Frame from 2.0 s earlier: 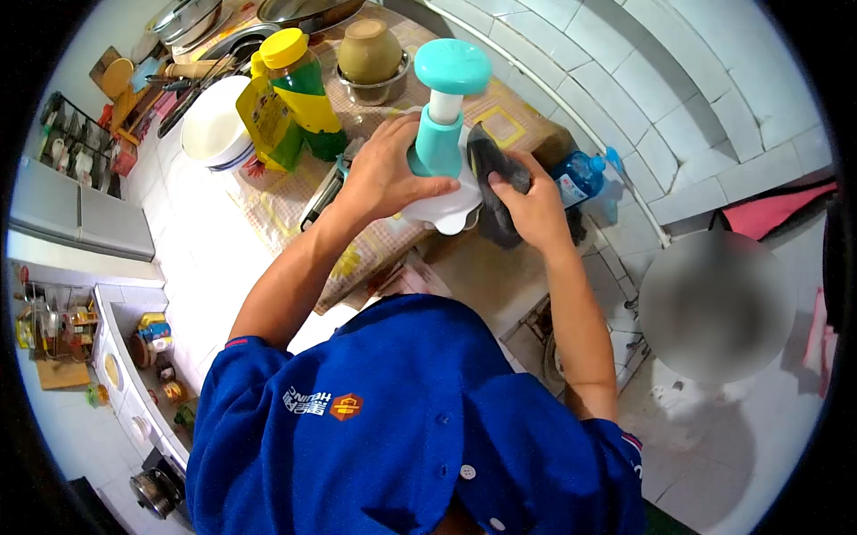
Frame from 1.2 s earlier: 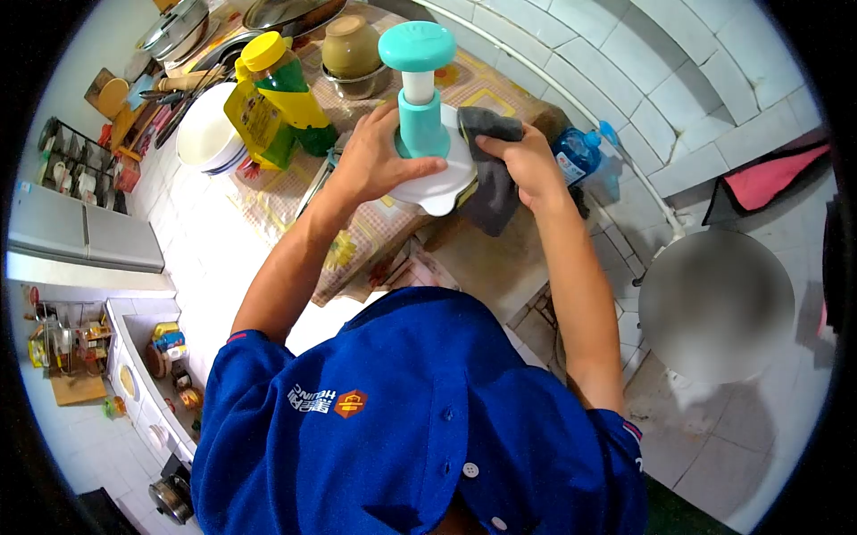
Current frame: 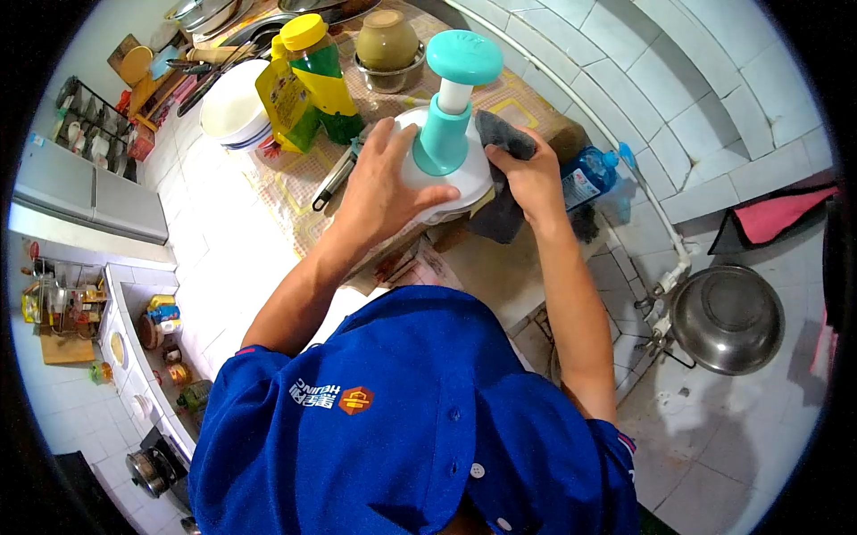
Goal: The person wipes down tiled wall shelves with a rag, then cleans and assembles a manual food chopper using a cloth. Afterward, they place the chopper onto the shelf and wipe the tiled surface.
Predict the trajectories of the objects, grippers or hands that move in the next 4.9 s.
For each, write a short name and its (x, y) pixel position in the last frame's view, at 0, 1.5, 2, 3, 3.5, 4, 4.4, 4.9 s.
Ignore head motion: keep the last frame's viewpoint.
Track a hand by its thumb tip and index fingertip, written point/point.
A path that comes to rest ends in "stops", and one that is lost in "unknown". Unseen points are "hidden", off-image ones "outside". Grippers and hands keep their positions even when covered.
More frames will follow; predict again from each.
teal chopper plunger handle: (451, 107) (479, 106) (466, 89) (462, 97) (463, 97) (452, 91) (464, 98) (465, 103)
white round chopper lid: (447, 171) (453, 169) (444, 150) (443, 153) (451, 153) (453, 149) (457, 160) (455, 165)
clear plastic chopper bowl: hidden (450, 220) (429, 198) (442, 202) (463, 214) stops
dark gray cloth with yellow trim: (501, 178) (520, 176) (512, 165) (488, 157) (522, 163) (517, 132) (527, 182) (522, 198)
left hand: (451, 197)/(413, 130) (434, 212)/(398, 170) (398, 169)/(395, 155) (401, 159)/(403, 175) (404, 160)/(401, 172) (400, 156)/(395, 167) (396, 141)/(396, 157) (403, 128)/(402, 148)
right hand: (490, 145)/(499, 132) (501, 123)/(496, 114) (510, 111)/(507, 109) (479, 158)/(498, 138) (519, 120)/(534, 114) (508, 109)/(519, 98) (516, 147)/(517, 133) (521, 171)/(523, 159)

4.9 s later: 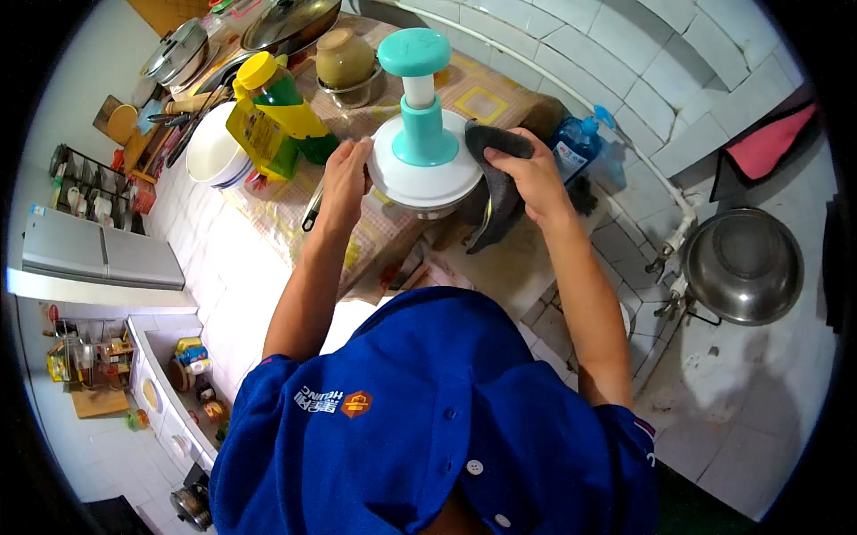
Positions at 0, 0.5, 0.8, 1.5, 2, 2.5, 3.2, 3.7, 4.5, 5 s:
teal chopper plunger handle: (420, 100) (413, 103) (405, 102) (408, 102) (414, 106) (417, 96) (403, 81) (369, 82) (363, 86) (347, 94)
white round chopper lid: (424, 162) (421, 165) (421, 162) (423, 164) (421, 168) (421, 156) (424, 157) (417, 150) (416, 144) (417, 135)
dark gray cloth with yellow trim: (495, 181) (492, 188) (476, 119) (494, 161) (492, 194) (486, 178) (483, 177) (486, 175) (494, 165) (480, 159)
left hand: (367, 138)/(370, 157) (370, 128)/(379, 139) (373, 122)/(384, 132) (377, 121)/(385, 133) (377, 121)/(385, 131) (377, 111)/(359, 107) (430, 136)/(412, 112) (397, 106)/(391, 110) (386, 97)/(389, 106) (369, 115)/(377, 121)
right hand: (487, 154)/(489, 142) (482, 166)/(489, 154) (462, 108)/(474, 90) (462, 123)/(468, 111) (472, 177)/(482, 147) (476, 162)/(485, 137) (472, 159)/(483, 137) (473, 161)/(485, 142) (473, 182)/(496, 148) (471, 188)/(485, 139)

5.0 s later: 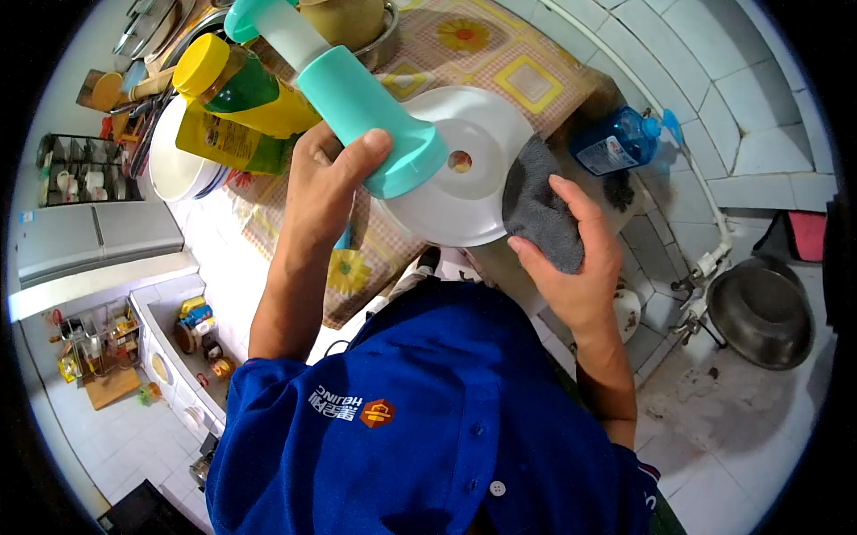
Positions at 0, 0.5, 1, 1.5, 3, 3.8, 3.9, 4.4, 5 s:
teal chopper plunger handle: (343, 91) (333, 88) (350, 98) (358, 86) (435, 112) (457, 108) (463, 109) (459, 104) (454, 99)
white round chopper lid: (455, 167) (457, 169) (451, 179) (451, 179) (480, 191) (448, 201) (461, 197) (464, 195) (468, 192)
dark gray cloth with yellow trim: (540, 203) (557, 211) (559, 226) (570, 215) (588, 224) (512, 206) (542, 195) (520, 224) (579, 257)
left hand: (379, 135)/(391, 127) (373, 136)/(385, 120) (381, 150)/(404, 138) (394, 128)/(406, 116) (470, 192)/(444, 123) (462, 203)/(439, 123) (464, 202)/(438, 123) unknown
right hand: (521, 239)/(552, 180) (540, 234)/(563, 186) (538, 242)/(563, 197) (547, 227)/(577, 184) (573, 227)/(593, 186) (505, 210)/(532, 174) (533, 183)/(551, 160) (516, 242)/(533, 197) (594, 228)/(594, 205)

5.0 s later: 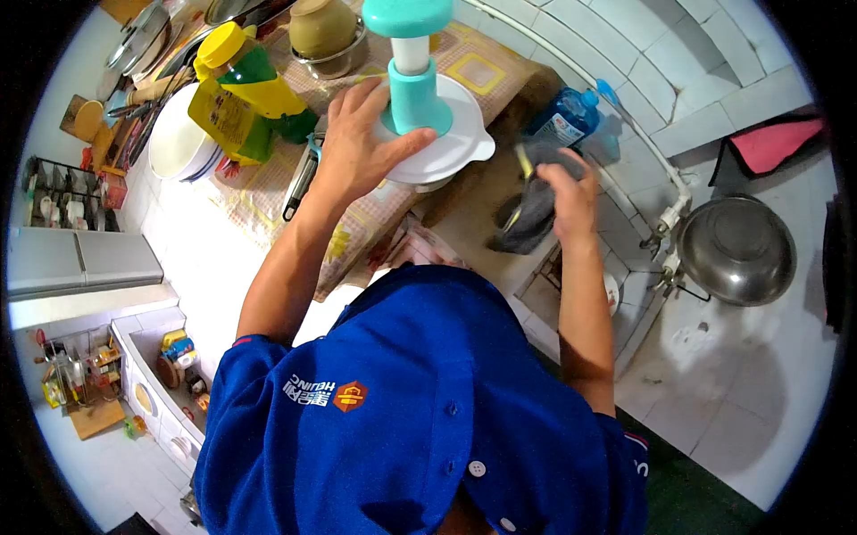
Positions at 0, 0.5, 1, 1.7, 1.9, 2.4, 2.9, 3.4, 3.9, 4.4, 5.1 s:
teal chopper plunger handle: (412, 70) (414, 69) (423, 71) (421, 73) (420, 73) (414, 61) (407, 74) (345, 98) (321, 109) (284, 112) (276, 86)
white round chopper lid: (428, 135) (428, 133) (417, 133) (422, 135) (421, 134) (415, 125) (418, 127) (408, 126) (403, 125) (393, 125) (395, 100)
clear plastic chopper bowl: (428, 186) (428, 186) (428, 186) (428, 186) (428, 186) (421, 176) (424, 180) (430, 178) (441, 169) (442, 157) (472, 112)
dark gray cloth with yellow trim: (536, 195) (488, 186) (487, 207) (483, 205) (480, 207) (491, 188) (485, 196) (481, 193) (482, 133) (482, 113) (473, 209)
left hand: (427, 139)/(399, 89) (429, 146)/(404, 93) (403, 125)/(386, 80) (434, 143)/(409, 73) (434, 142)/(411, 79) (420, 134)/(399, 62) (423, 138)/(409, 79) (403, 147)/(380, 71) (388, 147)/(363, 70) (369, 153)/(370, 68) (335, 117)/(408, 76)
right hand: (542, 165)/(539, 150) (465, 161)/(490, 146) (476, 135)/(471, 147) (476, 137)/(475, 148) (477, 138)/(475, 147) (476, 123)/(471, 129) (475, 128)/(470, 132) (463, 135)/(461, 139) (483, 138)/(498, 103) (454, 46)/(442, 34) (517, 91)/(474, 86)

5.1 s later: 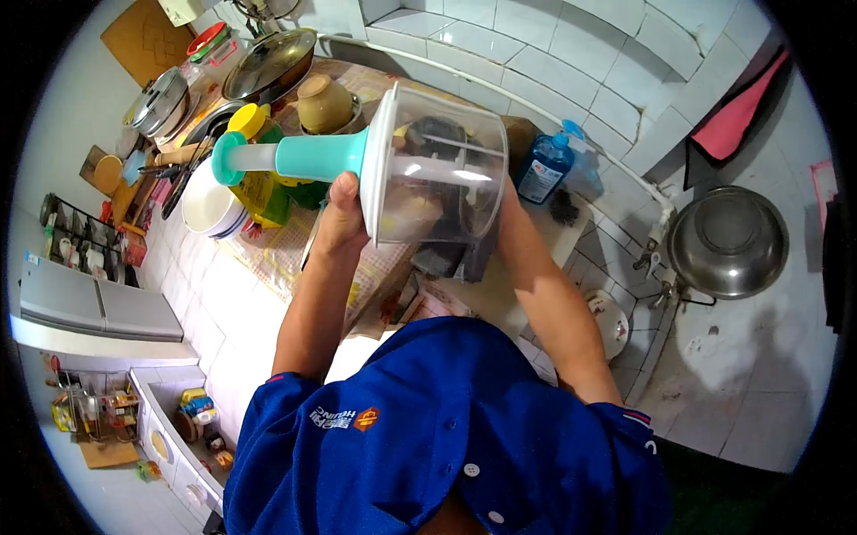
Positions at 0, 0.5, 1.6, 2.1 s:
teal chopper plunger handle: (295, 158) (324, 135) outside outside
white round chopper lid: (379, 165) (436, 126) outside outside
clear plastic chopper bowl: (445, 169) (507, 134) outside outside
dark gray cloth with yellow trim: (455, 247) (484, 259) (500, 69) outside
left hand: (337, 179)/(391, 146) (404, 148)/(415, 96) outside outside
right hand: (477, 145)/(444, 147) (501, 193)/(463, 197) (515, 24)/(509, 15) outside

